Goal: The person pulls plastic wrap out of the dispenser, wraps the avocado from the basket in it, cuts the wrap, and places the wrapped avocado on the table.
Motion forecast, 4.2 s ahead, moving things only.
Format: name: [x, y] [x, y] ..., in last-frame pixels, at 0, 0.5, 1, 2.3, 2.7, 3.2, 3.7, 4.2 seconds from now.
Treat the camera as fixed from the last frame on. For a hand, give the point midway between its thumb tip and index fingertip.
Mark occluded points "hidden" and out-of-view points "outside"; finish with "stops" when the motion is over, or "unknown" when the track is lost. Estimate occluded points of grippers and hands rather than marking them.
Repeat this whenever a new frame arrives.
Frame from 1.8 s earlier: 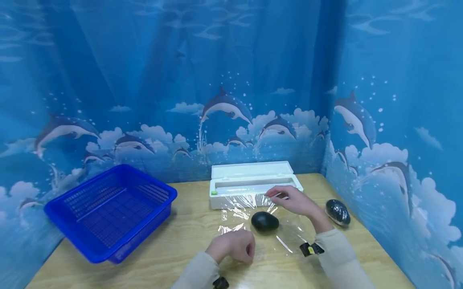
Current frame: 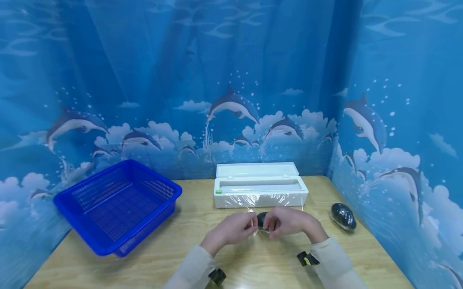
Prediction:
clear plastic wrap sheet: [260, 213] [260, 214] [260, 214] [266, 219] [268, 219] [270, 218] [271, 217] [272, 215]
left hand: [257, 230] [256, 231] [254, 227] [251, 223] [250, 221] [249, 221] [249, 221] [251, 211]
right hand: [268, 235] [273, 235] [276, 232] [296, 230] [301, 231] [309, 228] [311, 227] [306, 214]

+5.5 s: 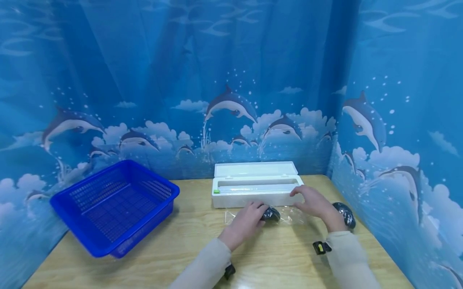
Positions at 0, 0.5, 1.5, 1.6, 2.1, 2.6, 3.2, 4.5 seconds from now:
right hand: [291, 205] [270, 215] [264, 214] [264, 214] [262, 210] stops

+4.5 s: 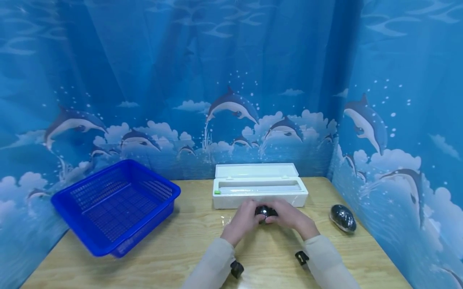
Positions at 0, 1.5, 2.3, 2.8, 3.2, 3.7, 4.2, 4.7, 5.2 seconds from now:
left hand: [265, 211] [265, 216] [266, 216] [266, 217] [266, 218] [264, 215] [264, 213] [253, 202] [223, 192]
right hand: [260, 213] [270, 219] [268, 218] [265, 216] [268, 213] [267, 213] [267, 212] [269, 209] [270, 209]

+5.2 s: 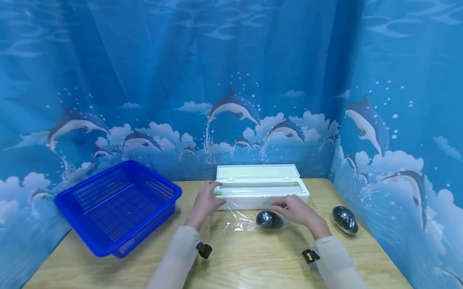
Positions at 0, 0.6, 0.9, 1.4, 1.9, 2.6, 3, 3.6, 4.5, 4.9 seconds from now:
right hand: [271, 210] [272, 208] [272, 209] [272, 209] [272, 210] [269, 210] [251, 202] [227, 198] [224, 199] [229, 200]

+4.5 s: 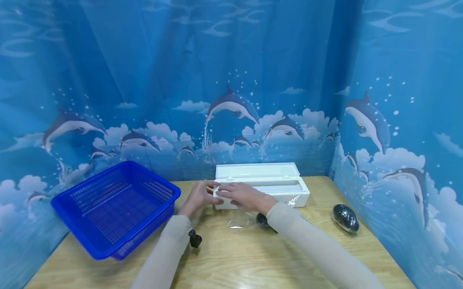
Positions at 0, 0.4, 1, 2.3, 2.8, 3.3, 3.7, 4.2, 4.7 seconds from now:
right hand: [223, 199] [228, 199] [230, 196] [225, 199] [224, 199] [232, 199] [237, 199] [249, 198] [258, 197]

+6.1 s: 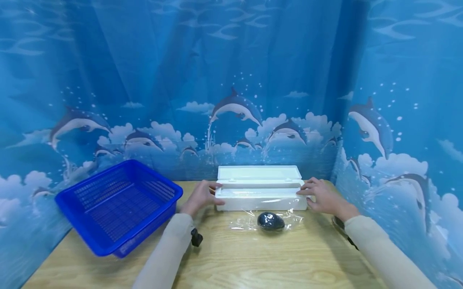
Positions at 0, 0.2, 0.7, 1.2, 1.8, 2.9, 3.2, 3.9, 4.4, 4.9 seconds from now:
left hand: [224, 195] [224, 195] [224, 194] [224, 194] [228, 192] [266, 222] [266, 222] [265, 222] [264, 221] [262, 229]
right hand: [300, 196] [303, 196] [307, 196] [302, 196] [275, 222] [274, 219] [274, 219] [272, 219] [269, 220] [268, 225]

